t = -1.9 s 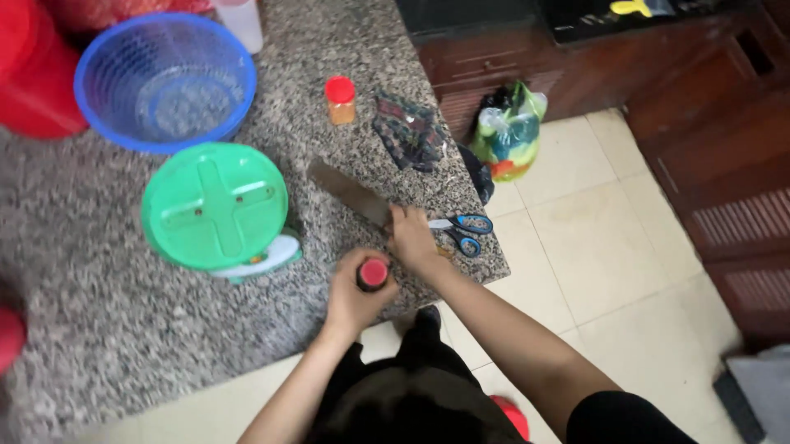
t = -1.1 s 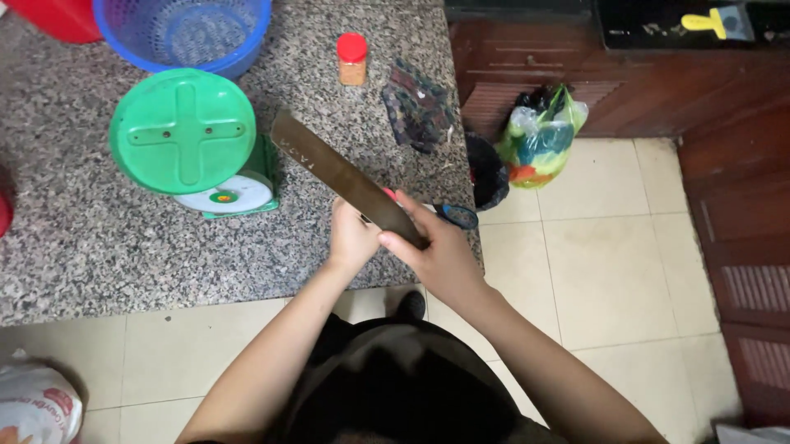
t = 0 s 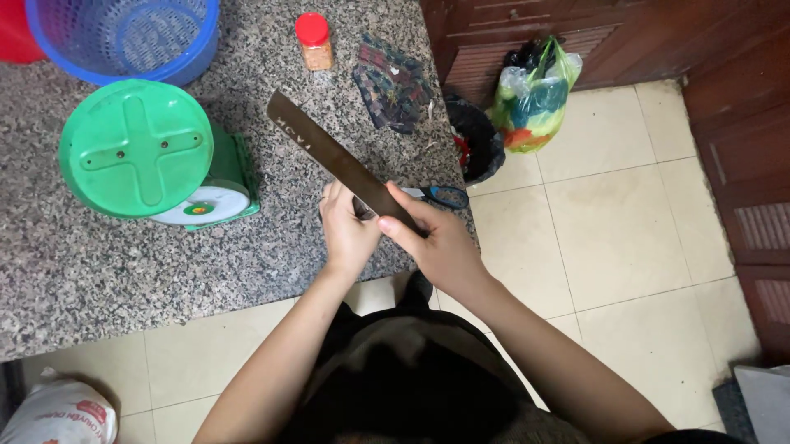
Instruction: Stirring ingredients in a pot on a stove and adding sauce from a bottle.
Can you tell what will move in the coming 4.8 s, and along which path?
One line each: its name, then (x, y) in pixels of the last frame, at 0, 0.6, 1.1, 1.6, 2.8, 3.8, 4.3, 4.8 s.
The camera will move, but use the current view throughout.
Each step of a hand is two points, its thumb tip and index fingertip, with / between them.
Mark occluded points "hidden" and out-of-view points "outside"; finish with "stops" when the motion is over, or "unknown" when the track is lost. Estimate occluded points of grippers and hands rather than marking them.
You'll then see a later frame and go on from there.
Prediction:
long knife with wooden handle: (377, 197) (378, 192) (378, 203) (377, 195) (369, 189) (394, 180) (373, 172) (351, 169)
dark sauce bottle: (364, 210) (367, 206) (362, 212) (363, 208) (351, 197) (355, 210) (339, 191) (338, 190)
red bottle cap lid: hidden (376, 203) (381, 193) (369, 203) (355, 188) (360, 207) (334, 181) (334, 179)
left hand: (386, 200)/(370, 188) (387, 207)/(372, 192) (381, 203)/(369, 192) (381, 200)/(368, 184) (374, 197)/(359, 187) (376, 210)/(363, 194) (363, 195)/(352, 180) (367, 192)/(351, 182)
right hand: (386, 229)/(390, 189) (396, 213)/(383, 195) (388, 230)/(387, 192) (387, 222)/(383, 191) (385, 213)/(381, 186) (395, 180)/(397, 165) (391, 179)/(395, 227) (369, 179)/(360, 202)

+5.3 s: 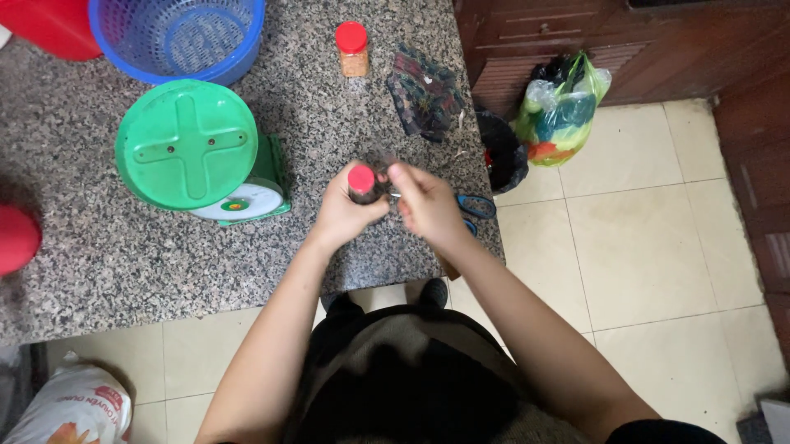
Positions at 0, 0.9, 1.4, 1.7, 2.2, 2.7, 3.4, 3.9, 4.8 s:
long knife with wooden handle: (385, 168) (361, 201) (378, 182) (359, 204) (350, 199) (411, 145) (344, 209) (344, 223) (487, 244)
left hand: (386, 202)/(378, 183) (393, 201)/(379, 179) (397, 206)/(387, 176) (392, 198)/(380, 188) (390, 199)/(386, 185) (387, 210)/(376, 191) (388, 195)/(379, 183) (393, 209)/(381, 197) (398, 221)/(389, 197)
right hand: (396, 170)/(380, 171) (369, 232)/(383, 175) (381, 197)/(395, 160) (378, 223)/(395, 176) (367, 224)/(378, 177) (426, 161)/(440, 138) (368, 230)/(390, 172) (371, 242)/(389, 174) (503, 264)/(500, 210)

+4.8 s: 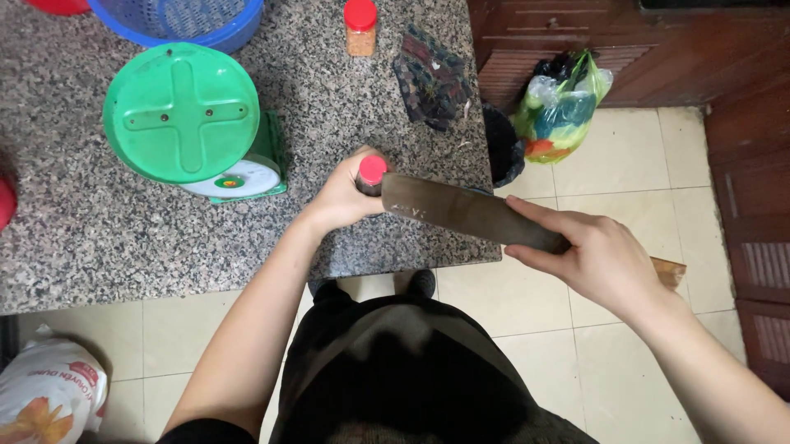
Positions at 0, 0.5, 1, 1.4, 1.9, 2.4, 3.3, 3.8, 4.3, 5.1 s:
long knife with wooden handle: (518, 227) (528, 223) (532, 216) (483, 201) (443, 182) (370, 144) stops
dark sauce bottle: (369, 181) (371, 181) (370, 182) (374, 184) (379, 188) (371, 184) (371, 185) hidden hidden (380, 193)
red bottle cap lid: (373, 168) (373, 168) (373, 168) (378, 172) (385, 177) (371, 170) (370, 171) (364, 173) (359, 175) (386, 174)
left hand: (399, 205)/(391, 180) (401, 203)/(389, 179) (398, 205)/(387, 182) (417, 216)/(422, 177) (396, 206)/(395, 182) (391, 202)/(384, 166) (391, 205)/(388, 157) (383, 190)/(377, 165) (387, 182)/(376, 162) (404, 206)/(394, 187)
right hand: (507, 255)/(507, 200) (516, 247)/(516, 195) (518, 241)/(515, 188) (484, 238)/(474, 179) (437, 197)/(460, 156) (399, 161)/(393, 154) (371, 137)/(373, 138) (348, 174)/(337, 163) (348, 171)/(356, 164) (568, 131)/(560, 127)

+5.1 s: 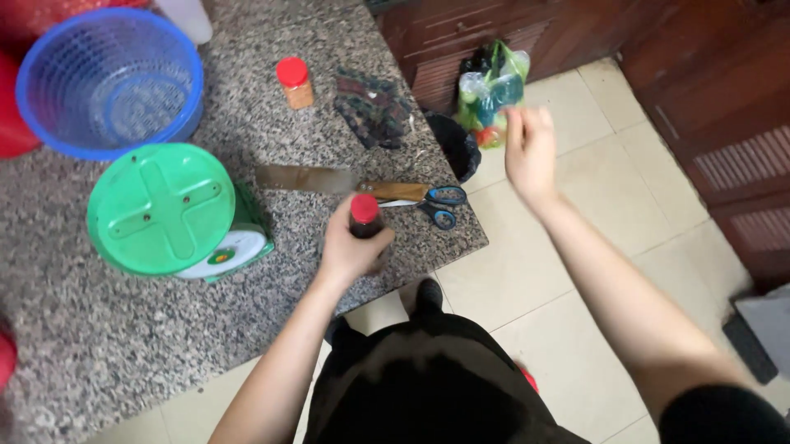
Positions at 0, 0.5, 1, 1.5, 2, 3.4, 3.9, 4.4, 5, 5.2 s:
dark sauce bottle: (365, 226) (550, 232) outside outside outside outside outside outside outside outside
red bottle cap lid: (364, 207) (538, 177) (737, 179) outside outside outside outside outside outside outside
left hand: (391, 231)/(376, 216) (542, 219)/(530, 201) (735, 216)/(730, 207) outside outside outside outside outside outside outside
right hand: (510, 114)/(502, 113) (571, 189)/(579, 149) outside outside outside outside outside outside outside outside

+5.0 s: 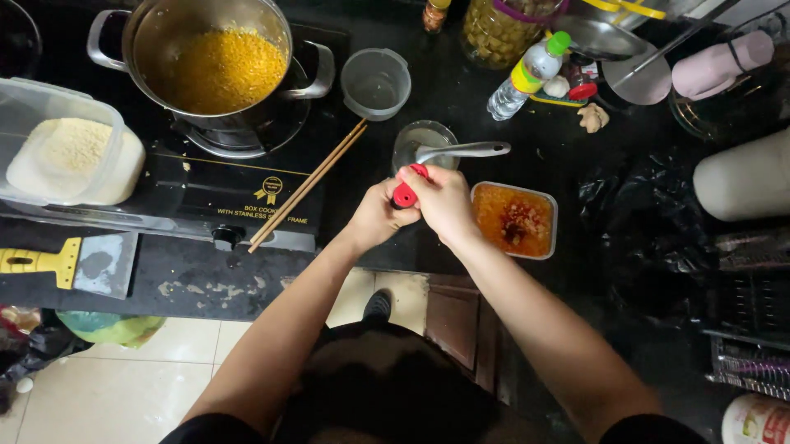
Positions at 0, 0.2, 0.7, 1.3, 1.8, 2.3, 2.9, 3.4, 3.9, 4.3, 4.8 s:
dark sauce bottle: (402, 200) (400, 198) (406, 195) (404, 185) (406, 187) (401, 188) (375, 220) (385, 251) stops
red bottle cap lid: (418, 171) (413, 167) (402, 160) (398, 159) (395, 158) (370, 163) (331, 170) (130, 357) outside hidden hidden
left hand: (420, 213)/(419, 201) (427, 205)/(420, 187) (426, 199)/(417, 184) (420, 185)/(406, 166) (424, 189)/(406, 178) (419, 188)/(402, 179) (385, 230)/(344, 196) (168, 390)/(149, 369) outside outside outside/(109, 433)
right hand: (405, 171)/(401, 178) (399, 168)/(398, 177) (397, 167)/(410, 168) (394, 175)/(409, 163) (391, 178)/(410, 165) (392, 151)/(398, 142) (335, 158)/(331, 174) (140, 364)/(145, 348) outside (30, 411)/(49, 409) (103, 412)/(45, 436)

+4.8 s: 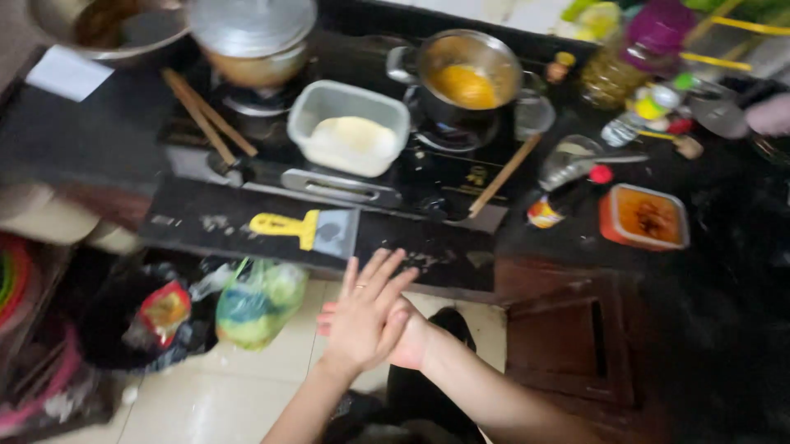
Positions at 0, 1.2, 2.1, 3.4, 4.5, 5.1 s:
pair of wooden chopsticks: (505, 175) (550, 88) (455, 70) (457, 81) (487, 57) (479, 76)
left hand: (406, 312)/(412, 270) (353, 114)/(338, 93) (323, 70)/(317, 56) (321, 70)/(318, 59) (318, 68)/(317, 60) (324, 62)/(321, 51)
right hand: (378, 275)/(327, 296) (569, 100)/(573, 89) (476, 58)/(467, 53) (476, 78)/(467, 76) (489, 32)/(479, 25) (489, 70)/(487, 59)

